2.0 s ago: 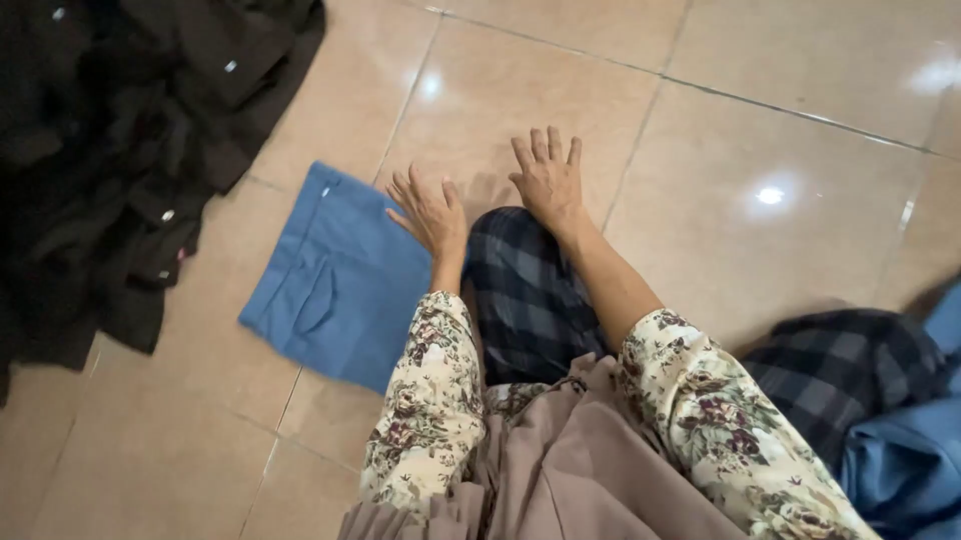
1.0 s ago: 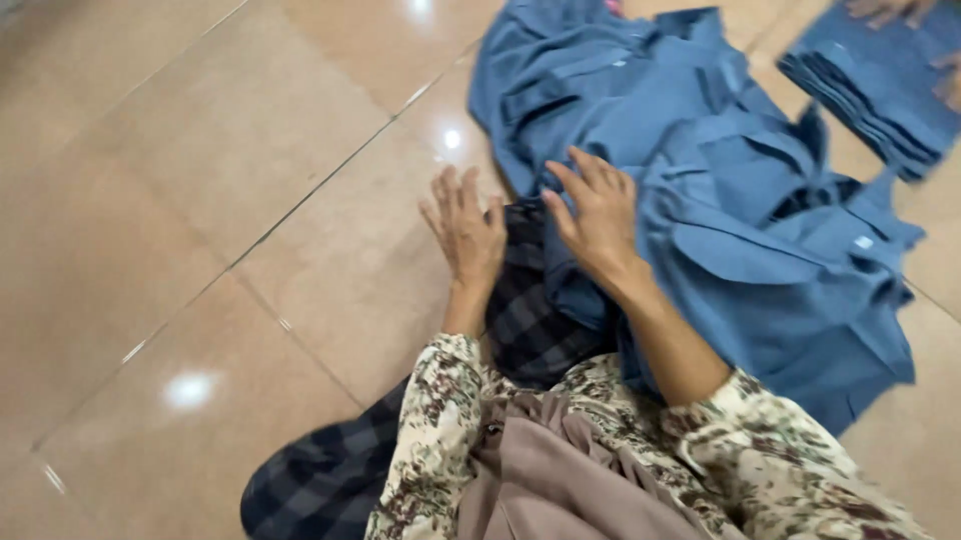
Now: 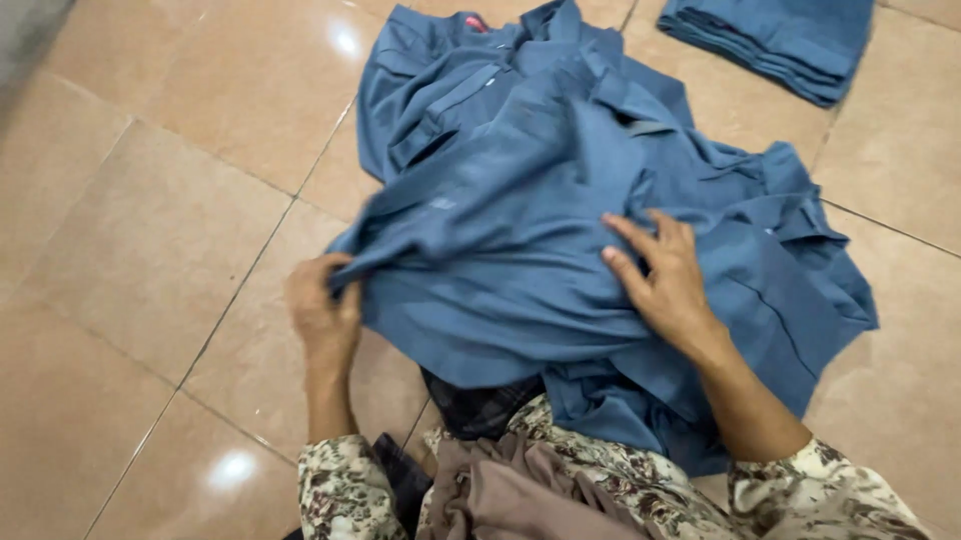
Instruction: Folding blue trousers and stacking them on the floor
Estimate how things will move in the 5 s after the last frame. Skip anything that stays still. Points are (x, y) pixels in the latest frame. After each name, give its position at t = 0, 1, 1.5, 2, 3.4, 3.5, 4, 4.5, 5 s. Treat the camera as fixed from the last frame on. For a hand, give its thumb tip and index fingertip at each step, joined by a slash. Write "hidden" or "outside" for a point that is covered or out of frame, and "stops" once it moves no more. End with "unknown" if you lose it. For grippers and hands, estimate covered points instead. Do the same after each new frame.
blue trousers: (526, 270) (535, 307) (519, 321) (471, 342) (487, 349) (491, 347) (410, 275) (266, 309) (307, 339)
left hand: (356, 279)/(348, 260) (377, 260)/(381, 273) (335, 285)/(329, 292) (235, 302)/(224, 306) (257, 360)/(246, 337) (253, 357)/(241, 338) (191, 376)/(174, 367) (12, 533)/(12, 533) outside
right hand: (610, 256)/(609, 220) (455, 169)/(438, 157) (403, 202)/(400, 200) (328, 328)/(346, 312) (481, 308)/(486, 295) (484, 318)/(487, 303) (363, 189)/(375, 184) (186, 287)/(187, 283) (277, 402)/(279, 406)

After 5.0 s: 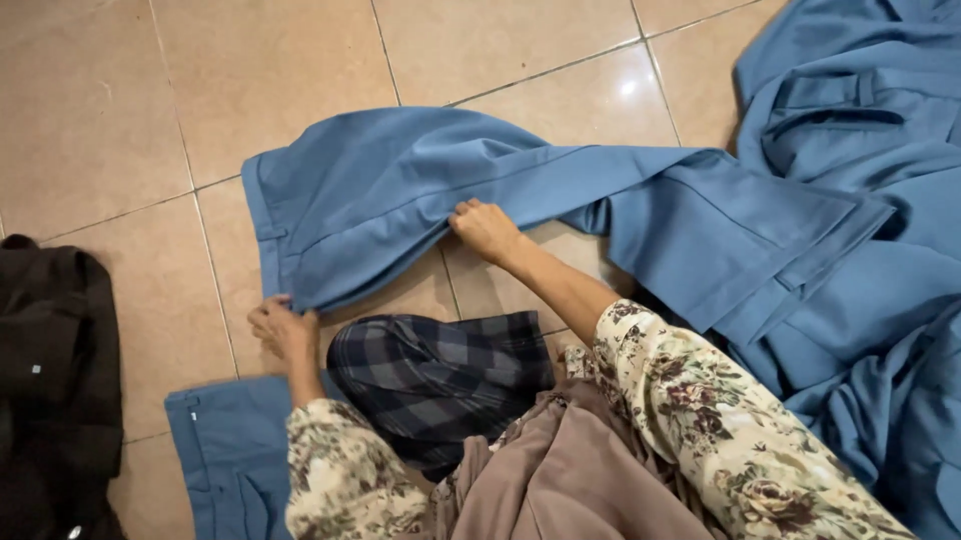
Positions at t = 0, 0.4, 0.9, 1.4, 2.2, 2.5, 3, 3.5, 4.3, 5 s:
blue trousers: (503, 180) (500, 183) (462, 202) (433, 189) (401, 194) (425, 218) (437, 217) (434, 213) (426, 213) (419, 214)
left hand: (311, 315)/(287, 302) (409, 195)/(441, 209) (300, 190)/(328, 180) (181, 216)/(192, 203) (161, 290)/(169, 242) (223, 316)/(249, 319) (354, 233)/(328, 217) (533, 292)/(547, 274) (331, 227)/(342, 212) (366, 267)/(373, 282)
right hand: (462, 219)/(460, 224) (432, 222)/(437, 227) (563, 205)/(567, 203) (606, 140)/(591, 124) (605, 169)/(588, 167) (613, 247)/(591, 220) (619, 188)/(651, 170) (605, 178)/(620, 158) (575, 87)/(568, 73) (598, 174)/(605, 146)

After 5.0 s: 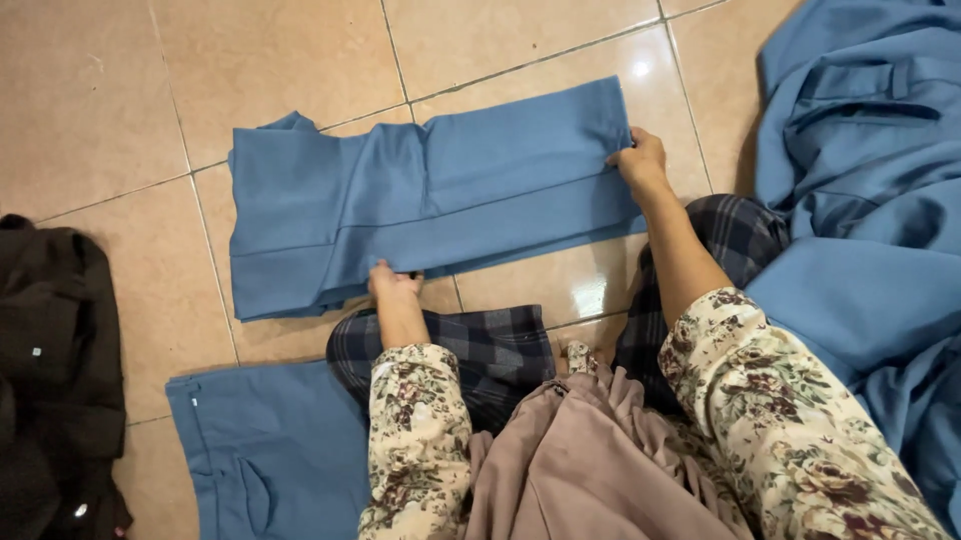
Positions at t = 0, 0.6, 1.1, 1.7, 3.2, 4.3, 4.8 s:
blue trousers: (428, 198) (432, 195) (439, 194) (439, 194) (439, 194) (439, 194) (452, 203)
left hand: (373, 250)/(380, 265) (388, 261)/(391, 273) (404, 256)/(374, 283) (506, 211)/(494, 179) (533, 187)/(523, 154) (488, 233)/(466, 212) (485, 237)/(465, 215)
right hand: (610, 162)/(618, 134) (617, 169)/(634, 140) (608, 167)/(635, 126) (567, 188)/(576, 156) (568, 190)/(576, 157) (635, 178)/(662, 146) (630, 195)/(649, 174)

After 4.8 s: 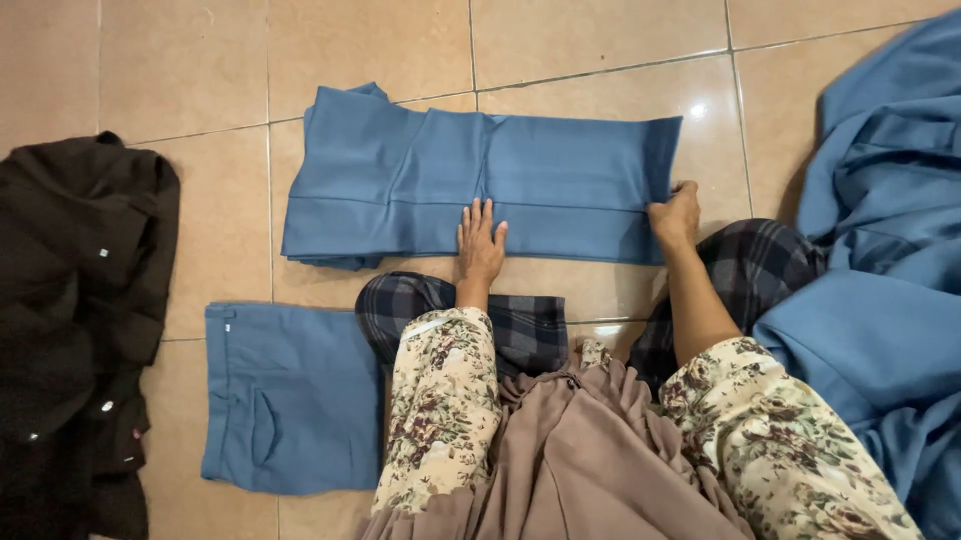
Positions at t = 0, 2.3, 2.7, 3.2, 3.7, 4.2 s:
blue trousers: (478, 186) (477, 191) (480, 188) (481, 187) (547, 181) (591, 187)
left hand: (504, 225)/(489, 201) (476, 208)/(474, 191) (475, 223)/(476, 198) (473, 232)/(472, 201) (550, 239)/(558, 208) (625, 249)/(630, 218)
right hand: (654, 207)/(676, 190) (625, 187)/(643, 165) (624, 199)/(633, 177) (644, 218)/(666, 203) (722, 163)/(709, 139) (669, 177)/(672, 141)

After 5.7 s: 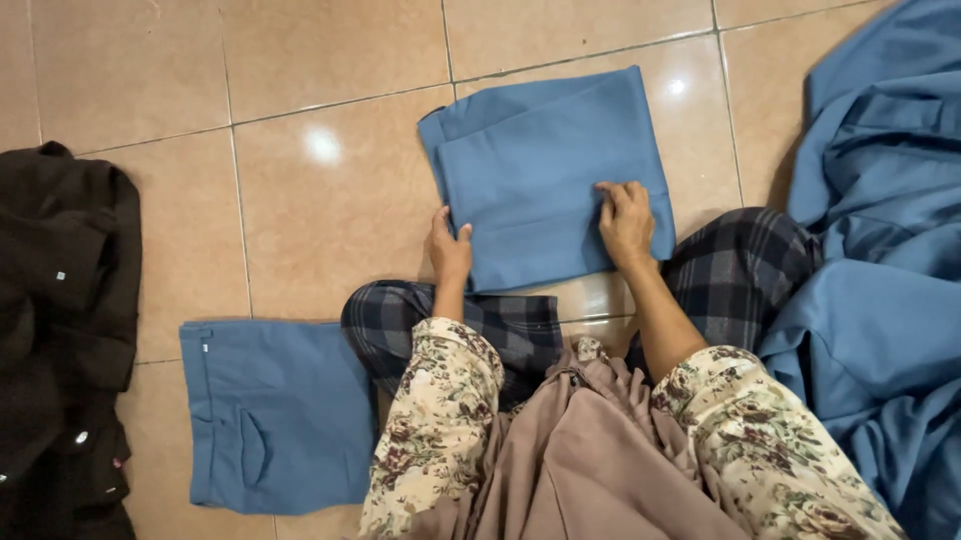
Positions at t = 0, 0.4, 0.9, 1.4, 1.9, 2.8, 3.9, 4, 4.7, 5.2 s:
blue trousers: (548, 180) (548, 175) (548, 175) (548, 175) (548, 175) (551, 172) (464, 247) (471, 242) (519, 177) (535, 195)
left hand: (467, 228)/(445, 208) (500, 231)/(480, 203) (501, 220)/(474, 195) (502, 221)/(477, 192) (501, 216)/(476, 190) (492, 235)/(462, 232) (444, 252)/(431, 249) (473, 212)/(454, 216) (500, 234)/(526, 233) (465, 232)/(438, 239)
right hand: (607, 198)/(595, 190) (512, 242)/(505, 215) (572, 173)/(582, 142) (609, 92)/(630, 57) (582, 194)/(601, 161) (604, 253)/(611, 192) (568, 273)/(554, 275) (566, 274)/(556, 271) (593, 223)/(588, 217) (612, 226)/(625, 210)

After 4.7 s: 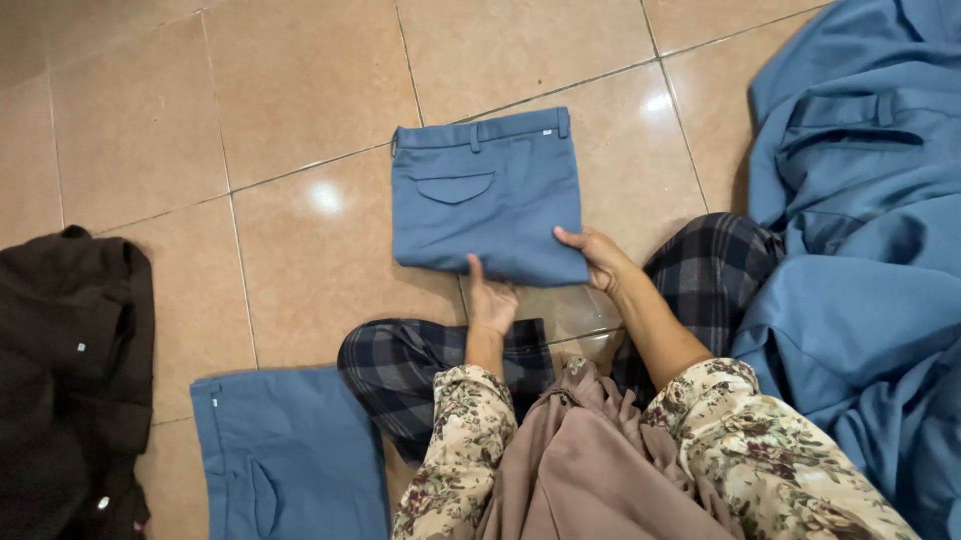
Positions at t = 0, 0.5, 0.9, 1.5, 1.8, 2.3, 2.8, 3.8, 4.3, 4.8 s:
blue trousers: (488, 198) (506, 214) (505, 215) (396, 253) (240, 367) (285, 460) (270, 450) (270, 450) hidden hidden
left hand: (472, 252)/(500, 250) (442, 254)/(420, 264) (450, 254)/(438, 256) (329, 283)/(325, 282) (193, 445)/(191, 446) (339, 530)/outside (267, 499)/(229, 532) (432, 186)/(401, 172) (727, 159)/(714, 121) (933, 350)/(912, 300)
right hand: (560, 234)/(557, 230) (579, 236)/(591, 220) (574, 234)/(589, 219) (435, 233)/(435, 217) (288, 308)/(280, 290) (325, 381)/(295, 366) (308, 373)/(285, 354) (504, 170)/(510, 138) (828, 165)/(865, 134) outside

